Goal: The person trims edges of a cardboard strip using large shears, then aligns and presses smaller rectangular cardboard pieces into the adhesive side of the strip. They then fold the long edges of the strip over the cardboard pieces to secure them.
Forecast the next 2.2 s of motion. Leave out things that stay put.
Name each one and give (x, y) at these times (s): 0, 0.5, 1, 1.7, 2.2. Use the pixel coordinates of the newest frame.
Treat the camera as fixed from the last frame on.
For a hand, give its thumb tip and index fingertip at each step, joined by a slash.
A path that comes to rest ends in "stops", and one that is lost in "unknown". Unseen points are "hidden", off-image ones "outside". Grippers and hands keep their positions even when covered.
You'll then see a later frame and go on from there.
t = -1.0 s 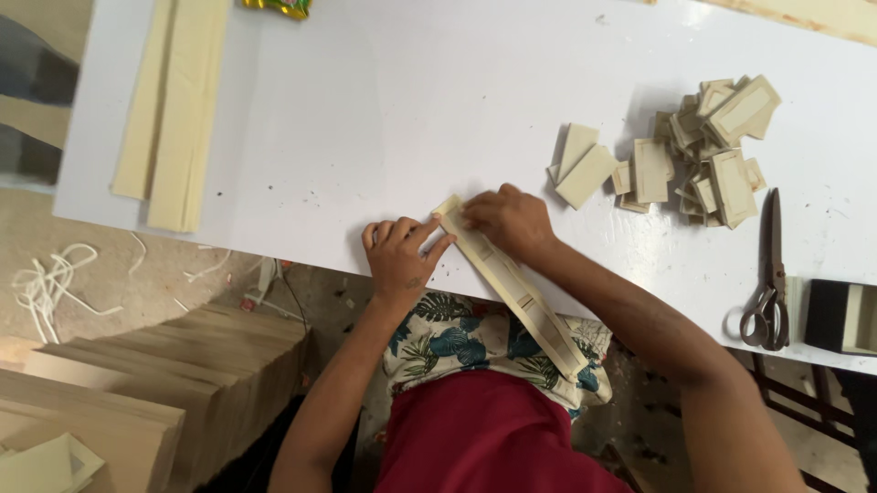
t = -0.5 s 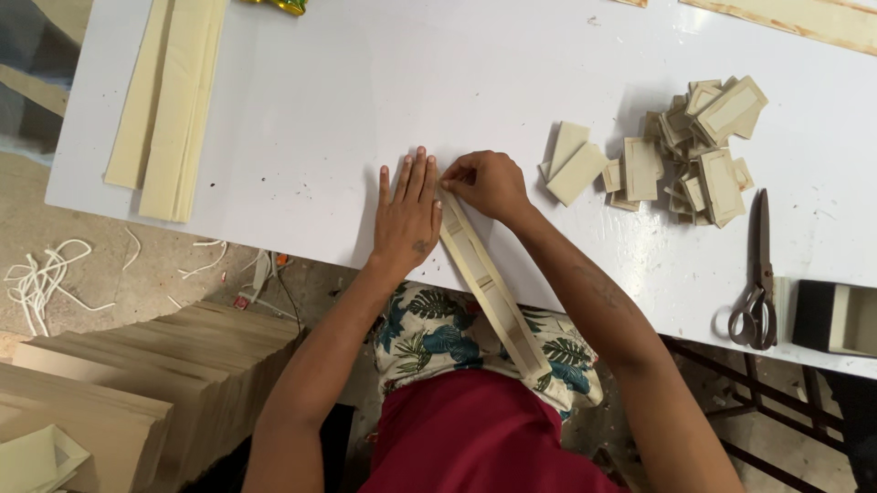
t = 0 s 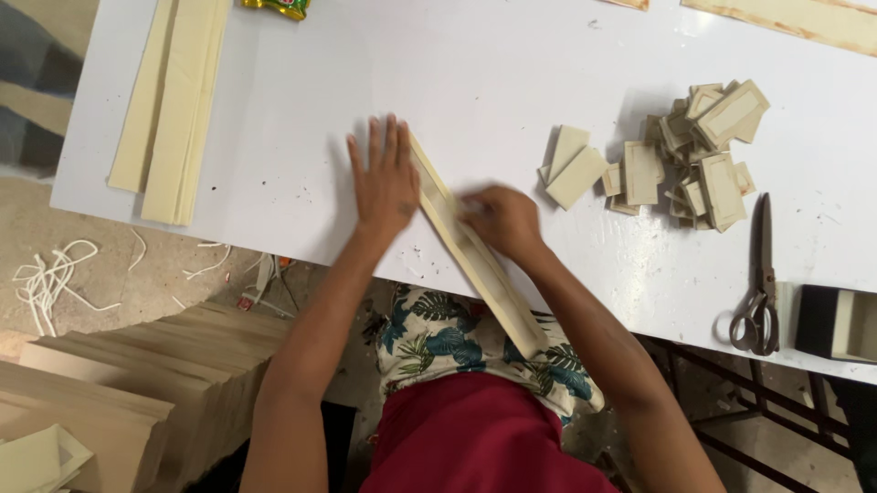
long folded cream cardboard strip: (470, 246) (456, 228) (445, 214) (254, 55) (254, 55)
left hand: (417, 163)/(406, 121) (398, 140)/(391, 101) (421, 221)/(401, 183) (339, 134)/(297, 105) (371, 149)/(335, 132)
right hand: (464, 218)/(462, 206) (486, 269)/(476, 251) (535, 253)/(513, 240) (545, 231)/(575, 204) (540, 208)/(554, 195)

